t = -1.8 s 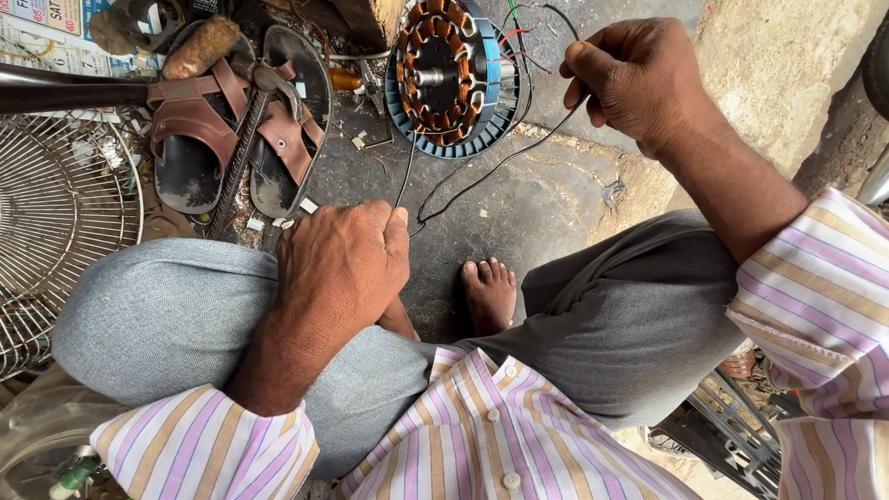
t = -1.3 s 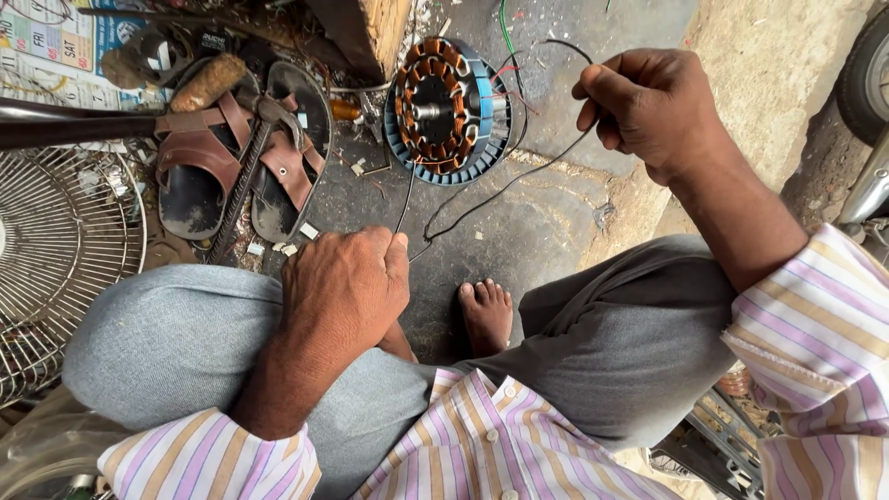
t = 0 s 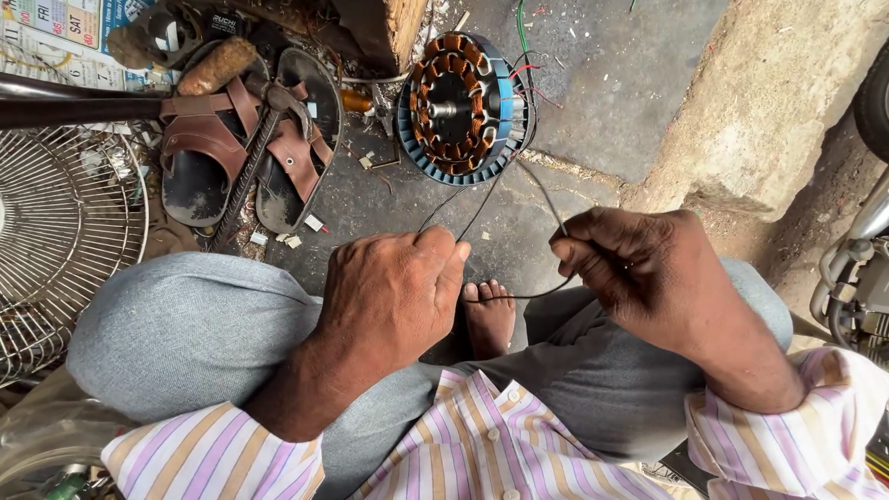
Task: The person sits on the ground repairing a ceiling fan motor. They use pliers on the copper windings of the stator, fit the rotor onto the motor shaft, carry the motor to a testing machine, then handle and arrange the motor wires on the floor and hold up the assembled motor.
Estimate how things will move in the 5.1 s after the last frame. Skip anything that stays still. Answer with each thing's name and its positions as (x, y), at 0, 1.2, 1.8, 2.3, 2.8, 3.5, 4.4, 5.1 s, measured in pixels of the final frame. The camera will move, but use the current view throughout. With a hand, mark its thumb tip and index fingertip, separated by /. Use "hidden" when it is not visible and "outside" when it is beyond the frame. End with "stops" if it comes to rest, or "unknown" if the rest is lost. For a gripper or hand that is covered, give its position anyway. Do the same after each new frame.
black two-lead test wire: (514, 297) (529, 216) (527, 208) (525, 211) (517, 201) (514, 212) (521, 244) (530, 230)
left hand: (466, 253)/(437, 269) (437, 246)/(410, 265) (432, 244)/(407, 262) (429, 242)/(404, 263) (425, 238)/(400, 258) stops
right hand: (563, 252)/(563, 246) (629, 119)/(626, 136) (627, 109)/(625, 122) (621, 115)/(622, 134) (622, 103)/(625, 119) (638, 115)/(637, 132) (637, 158)/(638, 171) (669, 142)/(668, 156)

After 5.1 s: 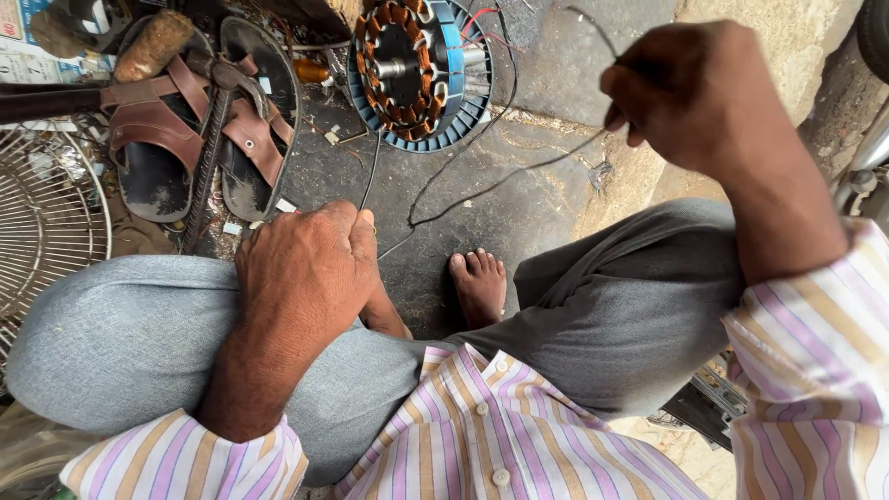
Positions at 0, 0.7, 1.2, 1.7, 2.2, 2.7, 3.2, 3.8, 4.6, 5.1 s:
black two-lead test wire: (475, 194) (462, 184) (482, 153) (552, 100) (551, 91) (532, 108) (321, 243) (287, 216) (293, 213) (302, 207)
left hand: (367, 219)/(346, 243) (360, 123)/(354, 72) (373, 139)/(373, 110) (406, 25)/outside (519, 136)/(502, 132) (518, 182)/(496, 158) (242, 185)/(223, 168) (219, 210)/(204, 193) (214, 203)/(199, 185) (224, 200)/(212, 180)
right hand: (609, 75)/(613, 90) (614, 157)/(614, 153) (616, 114)/(605, 121) (631, 32)/(616, 57) (569, 128)/(550, 140) (580, 137)/(567, 137) (592, 8)/outside outside outside outside

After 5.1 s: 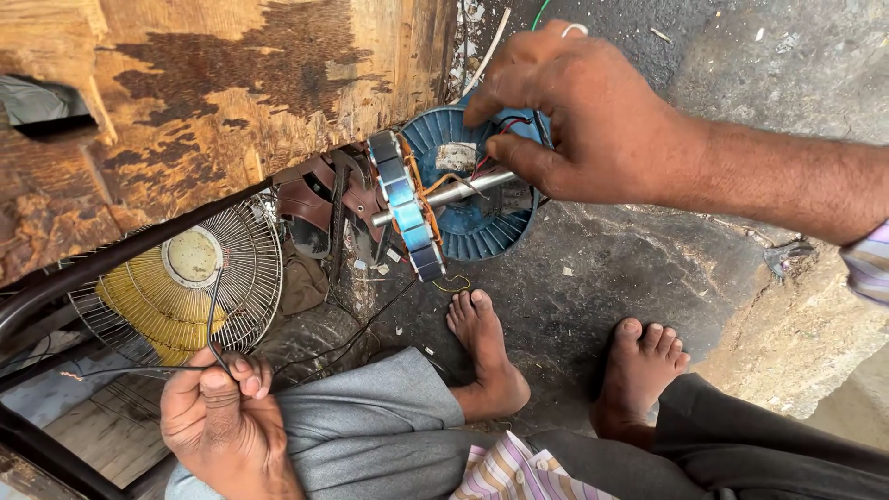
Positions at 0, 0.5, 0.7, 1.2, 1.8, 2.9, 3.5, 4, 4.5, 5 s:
black two-lead test wire: (283, 367) (298, 369) (302, 372) (310, 370) (330, 363) (488, 291) (493, 271) (493, 273) (480, 277) (483, 279)
left hand: (213, 381)/(211, 364) (225, 385)/(223, 374) (230, 395)/(230, 380) (234, 386)/(234, 371) (256, 372)/(254, 358) (368, 290)/(367, 284) (377, 270)/(376, 270) (381, 269)/(379, 268) (366, 283)/(362, 280) (380, 272)/(380, 275)
right hand: (504, 149)/(483, 122) (521, 129)/(512, 116) (520, 120)/(507, 104) (537, 125)/(533, 115) (559, 52)/(572, 56) (605, 89)/(604, 99) (577, 82)/(576, 86) (574, 83)/(574, 87) (577, 92)/(576, 95) (564, 95)/(566, 100)

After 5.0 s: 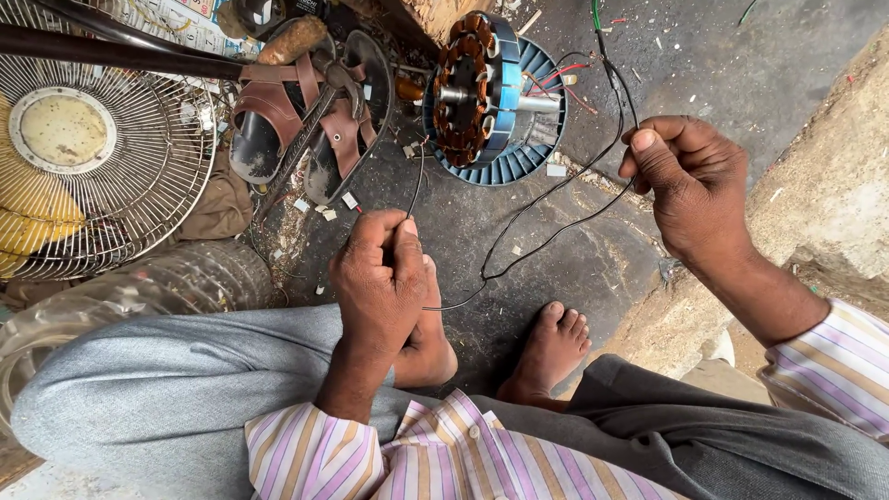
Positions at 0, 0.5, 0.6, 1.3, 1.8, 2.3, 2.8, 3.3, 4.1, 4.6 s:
black two-lead test wire: (520, 258) (521, 257) (521, 258) (519, 260) (518, 261) (517, 260) (528, 260) (577, 270) (618, 214) (611, 211)
left hand: (410, 224)/(409, 226) (409, 226)/(407, 225) (409, 225)/(406, 225) (408, 222)/(405, 224) (413, 222)/(410, 222) (410, 219)/(408, 218) (450, 232)/(446, 225) (559, 218)/(552, 212) (621, 106)/(605, 108) (599, 114)/(591, 96)
right hand: (641, 138)/(631, 143) (639, 137)/(631, 141) (639, 138)/(631, 142) (640, 143)/(631, 146) (640, 143)/(631, 146) (646, 151)/(637, 154) (659, 146)/(647, 150) (668, 144)/(659, 148) (661, 134)/(651, 144) (658, 135)/(648, 142)

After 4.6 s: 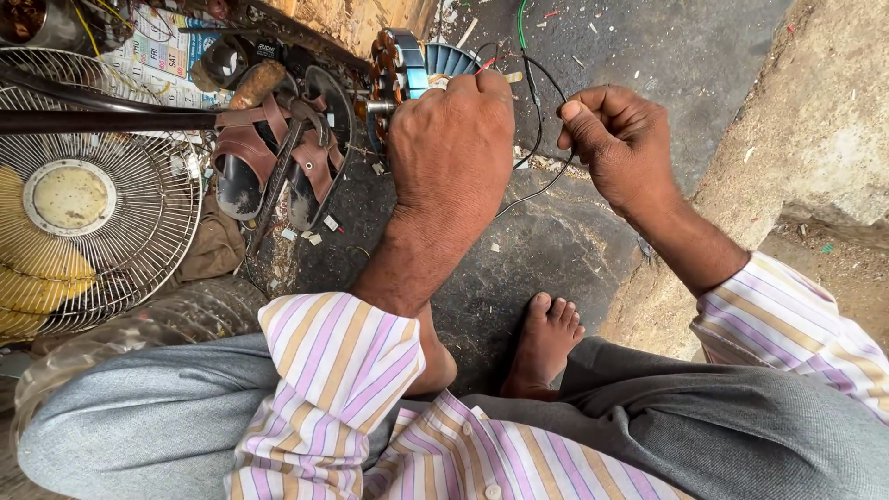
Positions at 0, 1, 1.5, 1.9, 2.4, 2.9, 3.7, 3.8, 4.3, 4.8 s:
black two-lead test wire: (539, 190) (526, 202) (519, 204) (527, 204) (525, 202) (535, 204) (515, 203) (513, 203) (508, 205) (499, 246)
left hand: (491, 104)/(476, 91) (486, 98)/(470, 89) (478, 80)/(462, 70) (473, 65)/(457, 69) (484, 77)/(473, 80) (505, 98)/(495, 102) (467, 77)/(458, 84) (468, 79)/(460, 87) (467, 67)/(457, 75) (466, 62)/(457, 65)
right hand: (568, 107)/(565, 116) (564, 117)/(560, 128) (569, 125)/(566, 135) (569, 130)/(565, 141) (583, 129)/(576, 134) (599, 124)/(591, 128) (565, 128)/(562, 137) (565, 127)/(562, 137) (563, 131)/(559, 141) (573, 191)/(566, 191)

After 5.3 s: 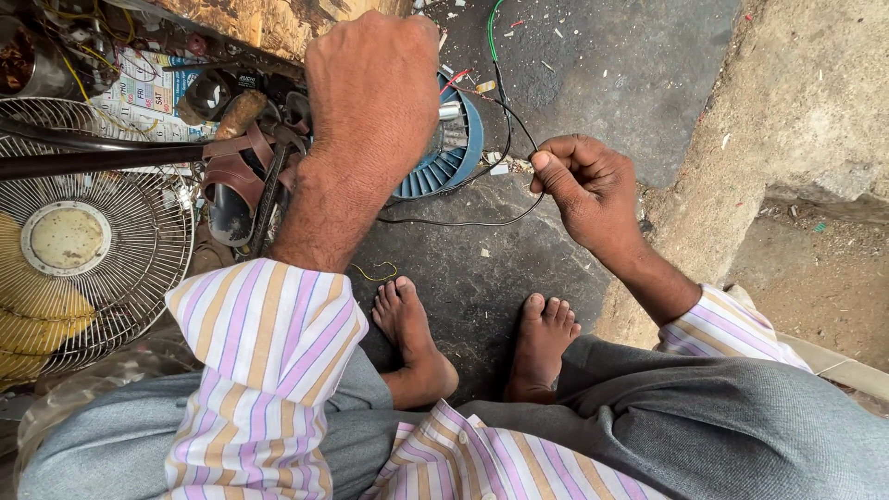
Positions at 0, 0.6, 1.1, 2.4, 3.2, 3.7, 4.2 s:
left hand: (412, 49)/(408, 52) (405, 49)/(401, 57) (403, 44)/(398, 54) (395, 36)/(389, 36) (388, 35)/(384, 26) (390, 32)/(383, 26) (380, 50)/(375, 51)
right hand: (541, 160)/(536, 162) (538, 155)/(533, 158) (539, 155)/(534, 157) (521, 152)/(517, 156) (535, 152)/(532, 155) (508, 159)/(509, 166) (511, 164)/(511, 172)

